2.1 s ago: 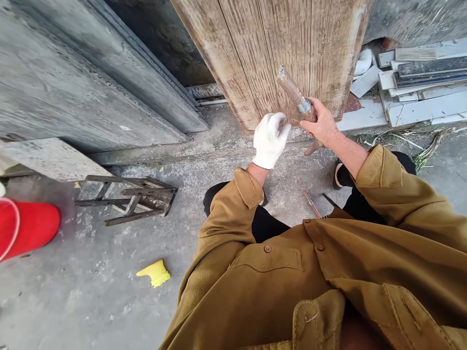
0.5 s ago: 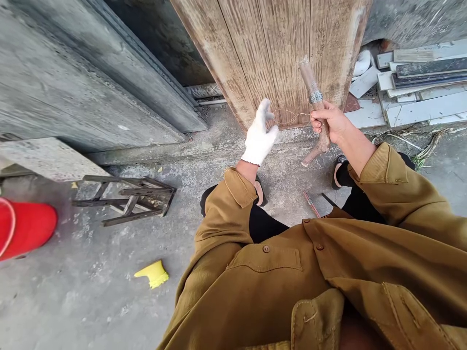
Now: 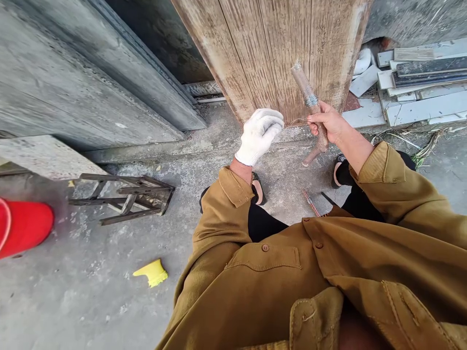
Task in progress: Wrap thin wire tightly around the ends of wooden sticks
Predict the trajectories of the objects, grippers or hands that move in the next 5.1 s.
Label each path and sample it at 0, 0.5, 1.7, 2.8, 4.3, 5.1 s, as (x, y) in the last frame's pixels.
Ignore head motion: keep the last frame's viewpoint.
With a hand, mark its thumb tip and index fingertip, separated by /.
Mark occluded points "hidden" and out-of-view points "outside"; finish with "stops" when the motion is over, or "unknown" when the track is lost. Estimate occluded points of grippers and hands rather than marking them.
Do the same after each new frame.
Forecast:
forked wooden stick with wire coil: (314, 106) (315, 102) (323, 96) (317, 103) stops
left hand: (283, 123)/(279, 127) (268, 110)/(270, 123) (267, 105)/(272, 113) (284, 128)/(289, 117) (289, 133)/(292, 130) (283, 124)/(287, 124)
right hand: (303, 119)/(307, 107) (298, 116)/(309, 103) (305, 105)/(315, 98) (301, 117)/(306, 107) (302, 119)/(307, 106) (301, 125)/(305, 109)

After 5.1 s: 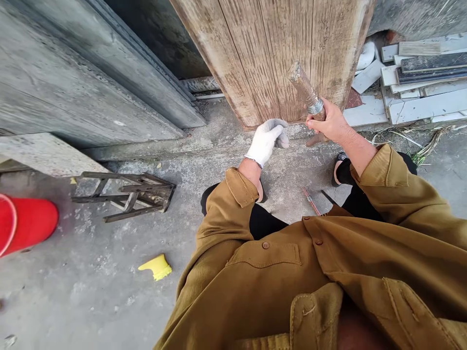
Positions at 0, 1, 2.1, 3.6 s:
forked wooden stick with wire coil: (316, 107) (320, 108) (319, 106) (337, 95)
thin metal wire: (298, 122) (302, 122) (300, 121) (305, 129)
left hand: (283, 124)/(288, 124) (299, 140)/(290, 146) (292, 137)/(287, 108) (284, 140)/(283, 143)
right hand: (301, 126)/(306, 109) (306, 121)/(310, 109) (303, 119)/(307, 108) (318, 98)/(328, 103)

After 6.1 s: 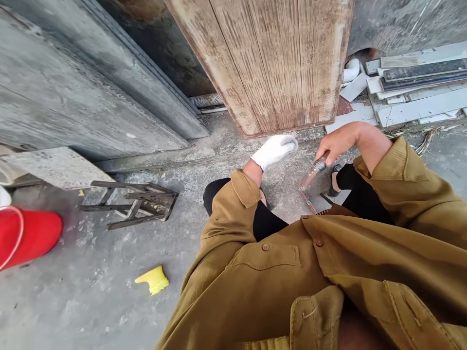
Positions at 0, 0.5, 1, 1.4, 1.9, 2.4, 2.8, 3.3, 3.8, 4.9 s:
forked wooden stick with wire coil: (322, 163) (319, 110) (333, 147) (326, 110) (339, 95) (335, 99) (330, 96) (323, 109) (323, 128) (323, 168)
thin metal wire: (308, 156) (312, 126) (318, 149) (313, 123) (323, 112) (320, 113) (313, 111) (308, 117) (310, 162) (312, 163)
left hand: (292, 148)/(296, 151) (306, 154)/(309, 158) (303, 149)/(304, 152) (311, 146)/(306, 152) (306, 139)/(307, 145) (303, 138)/(305, 143) (294, 135)/(294, 143) (295, 129)/(293, 140) (300, 150)/(299, 155) (302, 153)/(300, 157)
right hand: (323, 155)/(325, 150) (312, 113)/(319, 120) (318, 127)/(326, 130) (319, 109)/(322, 116) (336, 94)/(341, 100) (333, 101)/(335, 105) (327, 100)/(329, 104) (318, 113)/(322, 118) unknown

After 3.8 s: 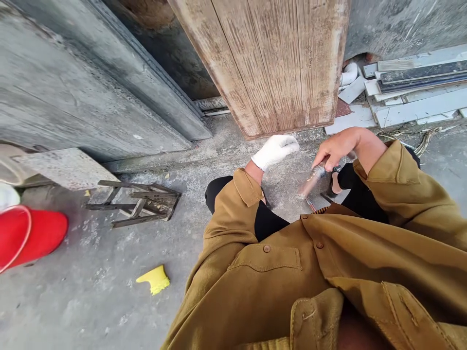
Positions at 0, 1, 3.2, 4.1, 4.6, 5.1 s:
forked wooden stick with wire coil: (321, 127) (320, 164) (318, 141) (316, 142) (312, 137) (313, 147)
thin metal wire: (309, 159) (310, 160) (308, 143) (303, 148) (304, 149) (301, 152)
left hand: (298, 147)/(297, 152) (300, 151)/(299, 155) (301, 144)/(299, 150) (289, 163)/(292, 167) (299, 167)/(301, 167) (289, 160)/(292, 164)

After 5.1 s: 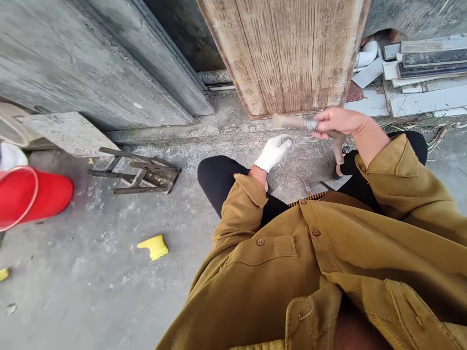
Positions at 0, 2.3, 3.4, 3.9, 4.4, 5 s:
forked wooden stick with wire coil: (317, 126) (306, 147) (309, 136) (317, 115) (309, 155) (309, 142)
thin metal wire: (304, 132) (298, 148) (300, 141) (304, 126) (297, 150) (301, 145)
left hand: (290, 141)/(293, 146) (289, 143)/(289, 147) (292, 145)/(293, 151) (289, 146)/(293, 148) (285, 142)/(287, 146) (294, 152)/(294, 151)
right hand: (307, 134)/(313, 139) (303, 157)/(311, 153) (306, 142)/(312, 141) (314, 122)/(321, 121) (308, 160)/(315, 156) (308, 149)/(317, 146)

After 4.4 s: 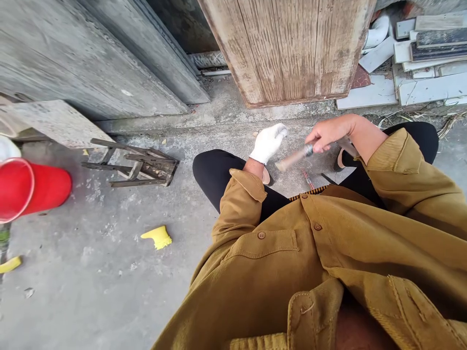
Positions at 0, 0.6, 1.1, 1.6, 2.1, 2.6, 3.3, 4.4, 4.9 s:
forked wooden stick with wire coil: (312, 148) (311, 133) (307, 119) (313, 129) (318, 101) (315, 128) (314, 121) (315, 137) (310, 126)
thin metal wire: (299, 142) (303, 137) (299, 124) (305, 132) (307, 111) (307, 135) (302, 124) (308, 142) (301, 130)
left hand: (286, 133)/(289, 138) (295, 143)/(296, 143) (297, 134)/(299, 141) (295, 140)/(296, 139) (296, 136)/(299, 141) unknown
right hand: (311, 153)/(318, 149) (310, 141)/(319, 137) (296, 120)/(308, 129) (312, 135)/(320, 131) (308, 108)/(317, 114) (314, 134)/(321, 130) (304, 125)/(317, 127) (313, 144)/(322, 141) (301, 133)/(313, 135)

